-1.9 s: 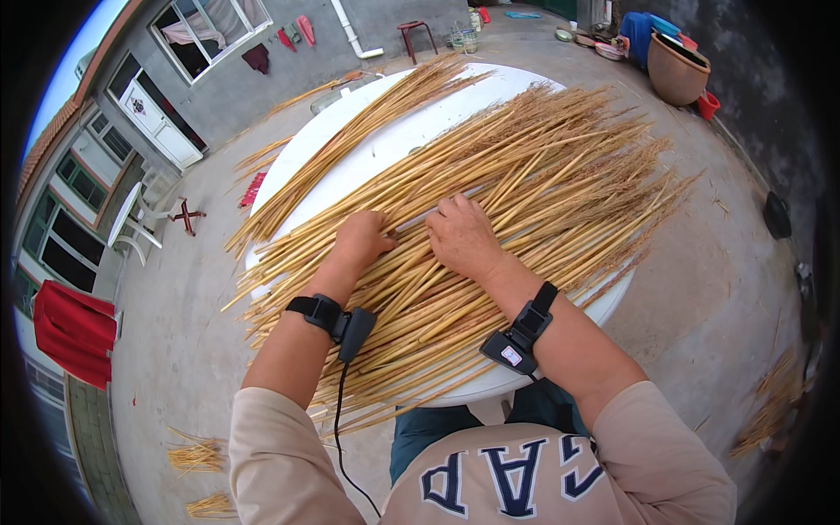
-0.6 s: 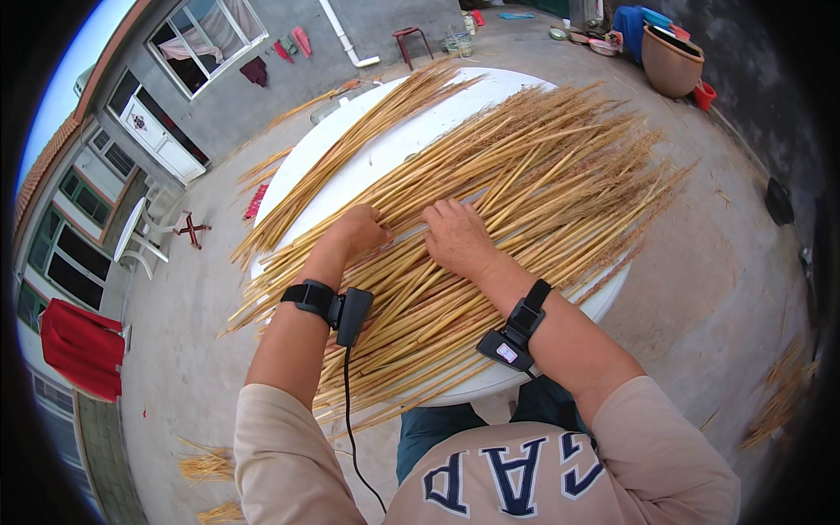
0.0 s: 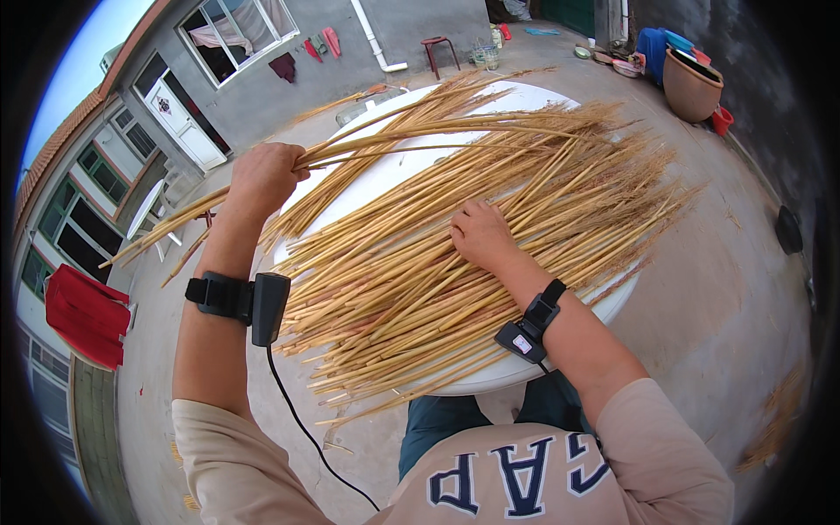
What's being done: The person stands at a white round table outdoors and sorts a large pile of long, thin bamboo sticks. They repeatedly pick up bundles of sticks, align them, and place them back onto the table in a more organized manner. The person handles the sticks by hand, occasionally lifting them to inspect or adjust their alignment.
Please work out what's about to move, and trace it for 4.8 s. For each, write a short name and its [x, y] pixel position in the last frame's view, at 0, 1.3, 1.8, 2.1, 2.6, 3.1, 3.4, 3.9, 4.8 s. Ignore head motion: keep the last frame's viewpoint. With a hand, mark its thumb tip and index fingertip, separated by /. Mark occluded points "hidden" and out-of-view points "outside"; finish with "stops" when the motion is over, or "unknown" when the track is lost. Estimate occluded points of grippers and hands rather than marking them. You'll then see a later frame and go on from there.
small bundle of bamboo sticks: [361, 143] [305, 224] [150, 192] [126, 215] [390, 127] [552, 107] [554, 124] [591, 130] [528, 40]
left hand: [304, 173]/[297, 170] [260, 271]/[250, 266] [171, 283]/[175, 292] [159, 250]/[171, 256] unknown
right hand: [455, 228]/[457, 224] [464, 212]/[468, 184] [476, 193]/[480, 167] [474, 188]/[463, 146] [312, 405]/[329, 253] [517, 282]/[522, 247] [525, 293]/[527, 279] [517, 312]/[517, 309] [520, 305]/[521, 300]

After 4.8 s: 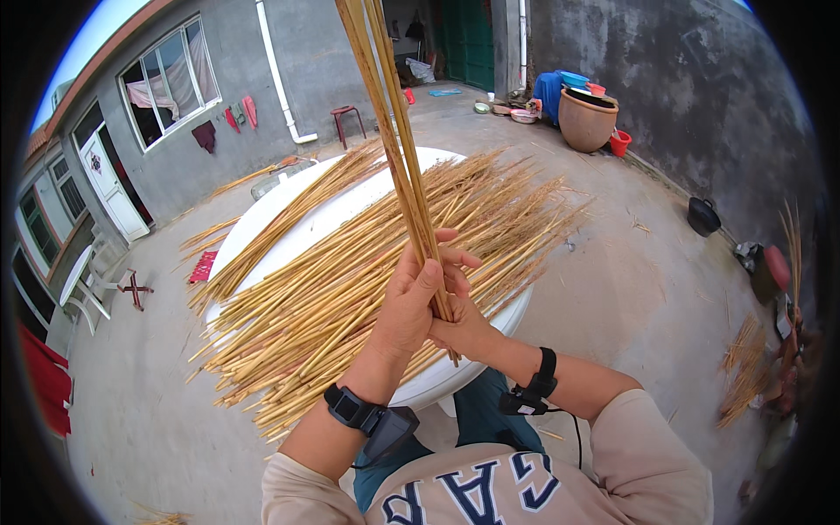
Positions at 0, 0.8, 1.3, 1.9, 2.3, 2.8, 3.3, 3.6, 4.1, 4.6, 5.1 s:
small bundle of bamboo sticks: [391, 118] [269, 153] [290, 208] [285, 212] [296, 202] hidden hidden hidden hidden hidden hidden
left hand: [442, 256]/[450, 240] [217, 235]/[206, 239] [241, 263]/[232, 257] [247, 272]/[236, 245] [352, 299]/[349, 260] [311, 325]/[326, 292] [323, 331]/[324, 304] [416, 389]/[402, 334] [409, 372]/[387, 327] [399, 369]/[372, 328] [398, 367]/[371, 328]
right hand: [420, 323]/[420, 319] [426, 321]/[417, 287] [430, 333]/[427, 304] [431, 332]/[428, 302] [430, 327]/[428, 301] [427, 325]/[426, 301] [427, 325]/[425, 300] [433, 295]/[426, 271] [384, 266]/[369, 261] [372, 257]/[371, 253] [398, 258]/[392, 260]

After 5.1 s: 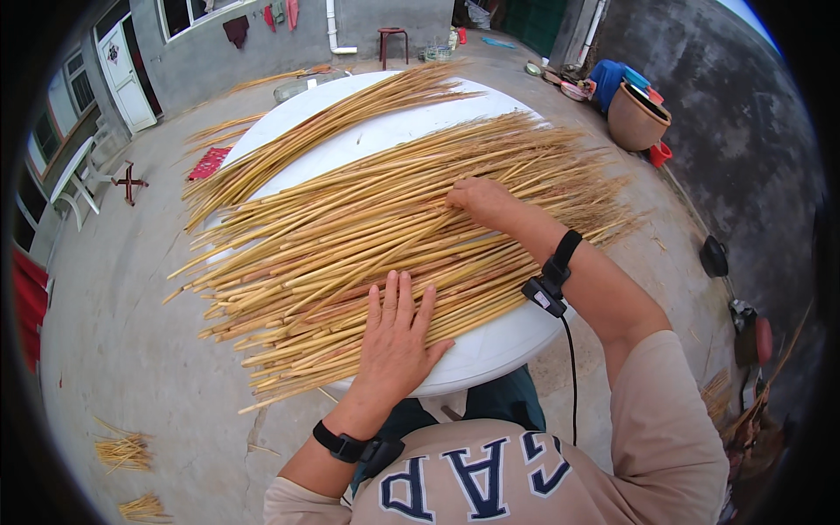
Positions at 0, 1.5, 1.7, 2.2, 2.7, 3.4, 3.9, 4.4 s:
gathered bundle of bamboo sticks: hidden [454, 233] [453, 229] [461, 158] [491, 251] [485, 256] [535, 106] [705, 93]
right hand: [463, 205]/[455, 206] [477, 207]/[472, 203] [476, 203]/[471, 204] [480, 162]/[482, 157] [483, 212]/[480, 205] [474, 253]/[474, 247] [553, 139]/[550, 133] [733, 84]/[723, 69]

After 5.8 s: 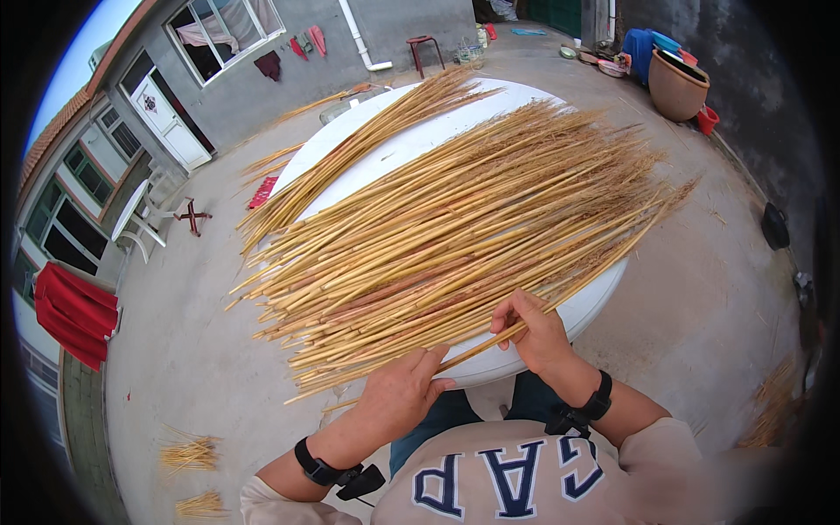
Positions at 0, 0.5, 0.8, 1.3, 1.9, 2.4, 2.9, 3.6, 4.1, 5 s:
gathered bundle of bamboo sticks: [558, 302] [565, 292] [571, 289] [570, 293] [573, 292] [574, 290] [567, 297] [571, 283] [570, 293] [563, 279]
few thin bamboo sticks: hidden hidden hidden hidden hidden [447, 154] [436, 144] [462, 110] hidden hidden
left hand: [445, 385]/[443, 352] [370, 211]/[372, 200] [385, 204]/[385, 199] [390, 211]/[386, 207] [384, 204]/[383, 190] [382, 201]/[377, 187] [372, 178]/[367, 166] [381, 184]/[380, 174] [481, 327]/[496, 298] [389, 198]/[387, 189]
right hand: [520, 291]/[498, 312] [517, 293]/[493, 308] [512, 302]/[490, 317] [505, 308]/[486, 320] [502, 314]/[484, 324] [500, 316]/[483, 326] [498, 315]/[482, 322] [500, 302]/[479, 300] [519, 288]/[489, 281] [536, 277]/[506, 282]

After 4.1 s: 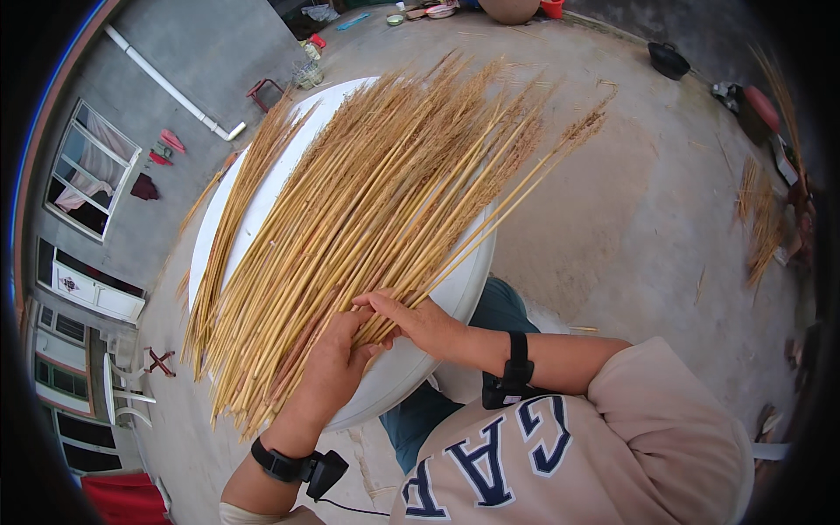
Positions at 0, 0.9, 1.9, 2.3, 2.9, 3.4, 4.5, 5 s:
gathered bundle of bamboo sticks: [440, 269] [425, 260] [420, 255] [420, 257] [421, 257] [419, 251] [426, 267] [423, 262]
few thin bamboo sticks: hidden hidden hidden [297, 204] [257, 203] [248, 153] hidden hidden
left hand: [372, 348]/[368, 317] [257, 274]/[255, 265] [270, 269]/[268, 265] [265, 266]/[266, 265] [218, 262]/[212, 255] [215, 273]/[214, 265] [259, 309]/[261, 296] [277, 302]/[270, 285]
right hand: [378, 298]/[357, 303] [401, 273]/[376, 294] [397, 287]/[380, 310] [394, 288]/[378, 310] [390, 285]/[374, 308] [385, 284]/[370, 305] [392, 286]/[382, 287] [398, 288]/[389, 290]

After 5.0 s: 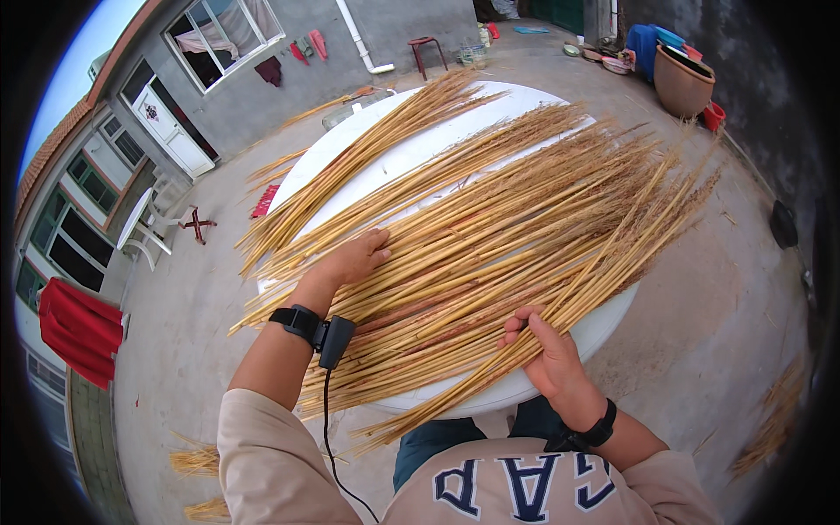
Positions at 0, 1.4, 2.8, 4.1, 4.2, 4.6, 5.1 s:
gathered bundle of bamboo sticks: [571, 308] [579, 300] [565, 302] [563, 321] [557, 327] [606, 339] [668, 255]
left hand: [386, 253]/[385, 232] [392, 206]/[390, 202] [480, 272]/[496, 247] [442, 396]/[433, 383] [443, 401]/[441, 388] [456, 444]/[463, 409] [514, 401]/[519, 332]
right hand: [535, 317]/[525, 314] [532, 323]/[520, 322] [529, 312]/[512, 305] [557, 300]/[538, 307] [564, 298]/[545, 307] [678, 262]/[660, 274] unknown

